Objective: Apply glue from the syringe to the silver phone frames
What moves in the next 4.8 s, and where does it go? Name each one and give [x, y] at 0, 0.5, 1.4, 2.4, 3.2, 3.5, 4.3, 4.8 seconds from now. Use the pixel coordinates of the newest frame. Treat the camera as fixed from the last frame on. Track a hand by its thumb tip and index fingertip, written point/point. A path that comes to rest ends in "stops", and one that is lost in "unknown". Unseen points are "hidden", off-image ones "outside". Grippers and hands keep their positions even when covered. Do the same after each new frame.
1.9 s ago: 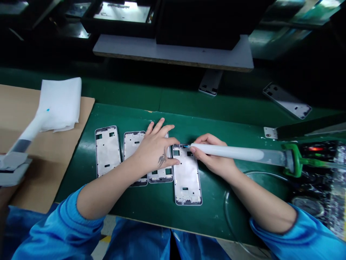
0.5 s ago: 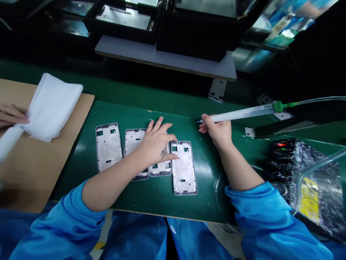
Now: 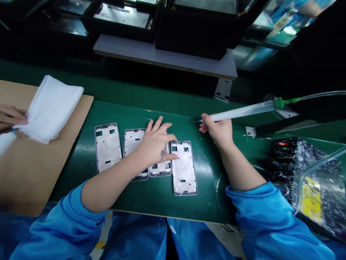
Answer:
white glue syringe with green clamp: [242, 112] [246, 120] [201, 192] [218, 125] [246, 88] [257, 85] [224, 209] [230, 175]
silver phone frame: [184, 168] [184, 168] [180, 168] [212, 111] [247, 101] stops
silver phone frame: [223, 88] [223, 88] [223, 88] [223, 88] [276, 73] [296, 63] [203, 193] [185, 177]
silver phone frame: [160, 157] [160, 157] [160, 157] [129, 164] [155, 167] stops
left hand: [177, 158]/[176, 142] [177, 158]/[175, 142] [175, 146]/[166, 128] [152, 149]/[145, 128] [148, 140]/[146, 123] [149, 139]/[147, 121] [172, 180]/[183, 172] [178, 170]/[178, 150]
right hand: [201, 114]/[204, 120] [204, 114]/[206, 118] [192, 171]/[197, 160] [210, 122]/[230, 109] [253, 85]/[261, 85] [258, 83]/[270, 84] [215, 191]/[218, 183] [213, 160]/[213, 143]

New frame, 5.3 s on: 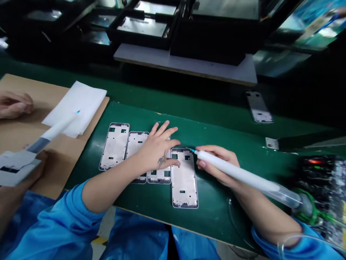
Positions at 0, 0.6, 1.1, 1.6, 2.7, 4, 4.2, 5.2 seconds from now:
white glue syringe with green clamp: [251, 181] [242, 170] [239, 169] [240, 170] [243, 168] [247, 169] [247, 169] [242, 167]
silver phone frame: [159, 163] [160, 177] stops
right hand: [199, 161]/[197, 150] [190, 156]/[195, 152] stops

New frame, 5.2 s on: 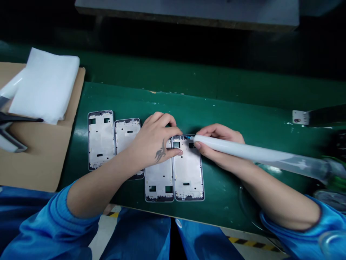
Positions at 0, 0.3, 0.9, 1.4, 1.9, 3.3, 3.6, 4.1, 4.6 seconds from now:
white glue syringe with green clamp: [262, 155] [261, 155] [263, 197] [284, 110] [259, 185] [242, 157] [239, 167] [234, 162] [238, 164]
silver phone frame: [189, 168] [189, 168] [202, 176] [260, 93] [324, 88] stops
silver phone frame: [159, 171] [159, 171] [157, 170] [168, 159] [166, 159] [174, 170] stops
left hand: [183, 153]/[181, 136] [183, 152]/[181, 136] [157, 161]/[155, 137] [161, 149]/[160, 123] [161, 148]/[162, 127] [177, 155]/[172, 137] stops
right hand: [193, 143]/[199, 139] [192, 143]/[198, 138] [210, 164]/[208, 148] [259, 93]/[274, 80] [196, 156]/[189, 142] [182, 149]/[184, 140] [180, 149]/[187, 143] [178, 148]/[183, 140] [179, 149]/[185, 142]

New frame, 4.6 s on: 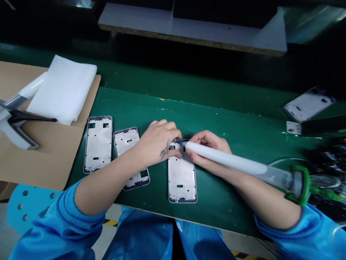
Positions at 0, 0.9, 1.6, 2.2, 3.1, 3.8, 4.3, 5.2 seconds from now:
white glue syringe with green clamp: [243, 165] [248, 165] [253, 163] [254, 163] [252, 159] [233, 189] [243, 145] [244, 126]
silver phone frame: [182, 171] [182, 171] [183, 170] [183, 169] [184, 169] [178, 167] [211, 65] [211, 65]
silver phone frame: [131, 158] [131, 158] [131, 158] [131, 158] [131, 158] [131, 161] [149, 156] [166, 166]
left hand: [182, 157]/[180, 142] [184, 157]/[180, 141] [184, 157]/[180, 141] [185, 158]/[180, 141] [188, 159]/[181, 141] [145, 151]/[139, 123] [150, 140]/[162, 129] [169, 147]/[169, 123]
right hand: [187, 151]/[193, 145] [188, 152]/[195, 147] [189, 151]/[197, 147] [190, 150]/[200, 147] [189, 147]/[196, 143] [184, 161]/[181, 143] [212, 121]/[221, 99] [198, 122]/[186, 126]

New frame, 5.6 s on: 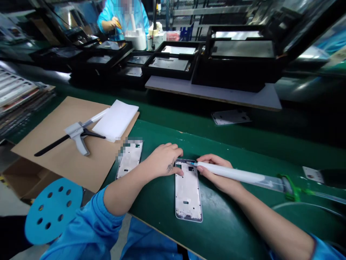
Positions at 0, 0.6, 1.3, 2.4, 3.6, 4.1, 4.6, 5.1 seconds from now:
white glue syringe with green clamp: [243, 177] [230, 186] [255, 167] [244, 175] stops
silver phone frame: [188, 190] [189, 194] [195, 184] [196, 185] stops
silver phone frame: [130, 160] [150, 180] [165, 182] stops
left hand: [185, 176]/[179, 159] [159, 169]/[158, 152] [197, 177]/[190, 155] [197, 177]/[189, 158] stops
right hand: [197, 167]/[199, 163] [194, 170]/[190, 158] [208, 159]/[209, 156] [195, 163]/[201, 160] [196, 165]/[201, 163] [196, 164]/[202, 163] stops

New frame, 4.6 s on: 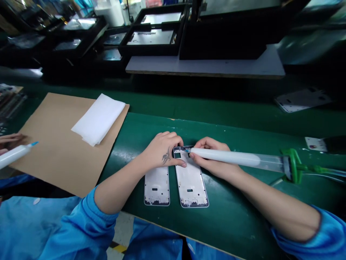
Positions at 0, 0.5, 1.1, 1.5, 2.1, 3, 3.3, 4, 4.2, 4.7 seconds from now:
white glue syringe with green clamp: [241, 159] [242, 157] [243, 159] [247, 159] [243, 158] [227, 112] [241, 134] [241, 156] [236, 155] [227, 148]
silver phone frame: [190, 178] [190, 177] [190, 177] [191, 178] [191, 178] [205, 105] [234, 93] stops
silver phone frame: [157, 181] [157, 181] [157, 181] [157, 181] [157, 181] [153, 182] [172, 181] [179, 174] [182, 174] [181, 165]
left hand: [191, 167]/[182, 148] [191, 168]/[181, 148] [192, 165]/[181, 148] [191, 166]/[182, 149] [192, 167]/[182, 148] [158, 162]/[159, 151] [170, 159]/[167, 146] [181, 160]/[174, 146] [184, 164]/[176, 149] [183, 157]/[175, 144]
right hand: [190, 153]/[197, 151] [191, 153]/[198, 151] [191, 151]/[197, 151] [190, 151]/[197, 149] [189, 152]/[195, 148] [214, 105]/[215, 99] [208, 127]/[208, 119] [185, 151]/[192, 149] [184, 152]/[190, 149] [181, 146]/[187, 143]

